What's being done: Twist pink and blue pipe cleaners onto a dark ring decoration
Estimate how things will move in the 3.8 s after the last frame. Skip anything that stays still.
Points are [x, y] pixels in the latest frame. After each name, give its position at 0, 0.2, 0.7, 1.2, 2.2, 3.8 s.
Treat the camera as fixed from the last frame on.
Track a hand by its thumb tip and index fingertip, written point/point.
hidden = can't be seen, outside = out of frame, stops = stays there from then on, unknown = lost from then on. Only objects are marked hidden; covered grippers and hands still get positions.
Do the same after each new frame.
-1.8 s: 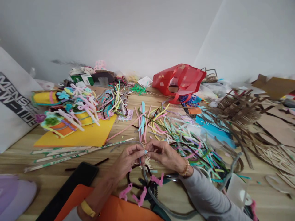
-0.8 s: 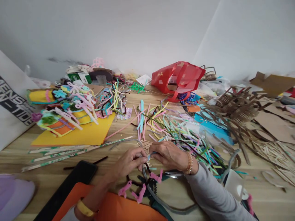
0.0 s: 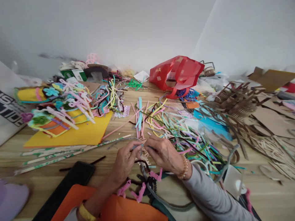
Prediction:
light blue pipe cleaner: [138, 146] [139, 146] [141, 146] [142, 148] [145, 147] [141, 143]
white-handled scissors: [176, 174] [176, 174] [176, 174] [176, 174] [176, 174] [178, 166]
right hand: [147, 148]/[147, 153] [144, 146]/[146, 153] [144, 147]/[144, 150] [147, 149]/[148, 154] [154, 147]/[152, 148] [177, 174]/[172, 164]

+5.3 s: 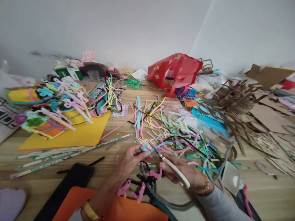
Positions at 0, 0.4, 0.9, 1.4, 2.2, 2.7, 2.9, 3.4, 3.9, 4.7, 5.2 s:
light blue pipe cleaner: [146, 149] [147, 149] [146, 148] [137, 142] [134, 142] [133, 142] [134, 142] [142, 148] [134, 141] [142, 149] [143, 150]
white-handled scissors: [168, 163] [168, 165] [168, 164] [171, 172] [171, 181] [174, 172] [174, 170] [177, 169] [176, 170] [178, 180] [178, 180]
left hand: [151, 154]/[151, 153] [152, 154]/[151, 154] [150, 153]/[149, 153] [142, 145]/[142, 147] [140, 146]/[140, 147] [138, 145]/[139, 147] [139, 145]/[140, 147] [145, 153]/[147, 152] [138, 145]/[138, 145] [144, 152]/[144, 153] [137, 158]/[139, 156]
right hand: [161, 164]/[159, 165] [162, 165]/[158, 160] [164, 163]/[163, 165] [167, 163]/[165, 173] [171, 165]/[166, 177] unknown

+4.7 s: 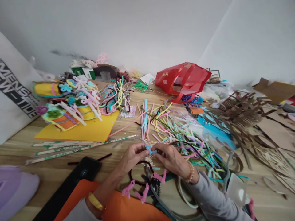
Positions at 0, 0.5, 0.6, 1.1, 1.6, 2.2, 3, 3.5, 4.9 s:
light blue pipe cleaner: [149, 149] [150, 151] [150, 151] [146, 154] [152, 144] [151, 144] [158, 138] [158, 139] [152, 147]
dark ring with pink pipe cleaners: [142, 177] [142, 177] [142, 176] [146, 175] [148, 164] [149, 160] [153, 156] [155, 158] [149, 164]
left hand: [151, 153]/[151, 154] [144, 158]/[145, 156] [138, 161]/[140, 158] [141, 162]/[141, 166] [138, 139]/[141, 147] [149, 152]/[148, 149] [150, 149]/[149, 149] [139, 136]/[153, 145] [152, 152]/[150, 156]
right hand: [154, 155]/[152, 152] [156, 156]/[154, 156] [155, 156]/[153, 156] [149, 160]/[150, 163] [155, 151]/[154, 152] [154, 151]/[154, 153] [159, 145]/[161, 149] [159, 146]/[160, 150] [155, 152]/[154, 155]

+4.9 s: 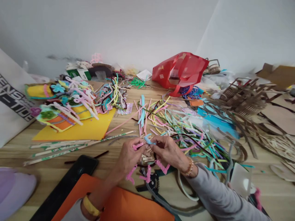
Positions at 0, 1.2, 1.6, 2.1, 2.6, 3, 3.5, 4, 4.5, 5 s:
left hand: [148, 146]/[146, 151] [146, 143]/[147, 145] [147, 144]/[147, 145] [147, 142]/[147, 146] [147, 147]/[148, 148] [150, 149]/[148, 151] [150, 150]/[151, 149] [147, 148]/[147, 149] [147, 148]/[147, 149] [147, 150]/[149, 152]
right hand: [151, 146]/[151, 149] [154, 145]/[154, 146] [153, 147]/[154, 142] [151, 143]/[150, 143] [151, 142]/[153, 145] [150, 143]/[154, 147] [149, 143]/[154, 148] [148, 147]/[148, 148] [149, 150]/[145, 147] [152, 147]/[149, 147]

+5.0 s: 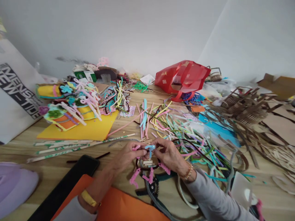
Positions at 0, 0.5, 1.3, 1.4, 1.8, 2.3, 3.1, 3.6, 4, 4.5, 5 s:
light blue pipe cleaner: [150, 149] [148, 143] [140, 137] [142, 138] [143, 140] [141, 139] [147, 143] [147, 143] [147, 142] [149, 141] [149, 140]
dark ring with pink pipe cleaners: [147, 162] [146, 163] [144, 154] [146, 156] [147, 158] [147, 158] [150, 164] [150, 164] [150, 164] [152, 164] [153, 162]
left hand: [148, 153]/[150, 155] [150, 149]/[147, 156] [144, 141]/[143, 146] [145, 143]/[143, 147] [145, 144]/[144, 149] [144, 143]/[144, 148] [144, 148]/[146, 145] unknown
right hand: [154, 150]/[151, 150] [152, 149]/[151, 149] [153, 148]/[151, 142] [152, 147]/[152, 144] [154, 148]/[152, 145] [157, 139]/[152, 141] [152, 153]/[150, 151] [151, 152]/[149, 152] [151, 154]/[148, 152] [153, 150]/[152, 153] [153, 147]/[154, 147]

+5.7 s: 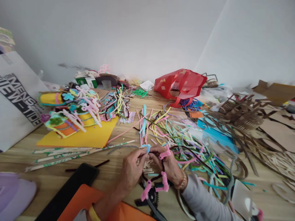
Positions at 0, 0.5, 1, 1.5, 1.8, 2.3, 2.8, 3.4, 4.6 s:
light blue pipe cleaner: [147, 148] [148, 149] [150, 149] [152, 149] [153, 149] [153, 150] [153, 148] [154, 149] [152, 151]
dark ring with pink pipe cleaners: [153, 168] [151, 171] [153, 169] [153, 171] [153, 171] [154, 171] [155, 171] [155, 171] [149, 174]
left hand: [147, 155]/[149, 158] [146, 156]/[149, 157] [147, 156]/[151, 158] [149, 155]/[151, 156] [149, 153]/[151, 159] [149, 156]/[152, 160] [148, 159]/[150, 164] [150, 158]/[150, 161] [148, 159]/[147, 160]
right hand: [150, 155]/[146, 152] [152, 156]/[148, 155] [149, 157]/[153, 154] [151, 154]/[150, 155] [152, 153]/[151, 154] [152, 154]/[150, 154] [151, 154]/[152, 157] [152, 154]/[154, 157] [149, 156]/[152, 159]

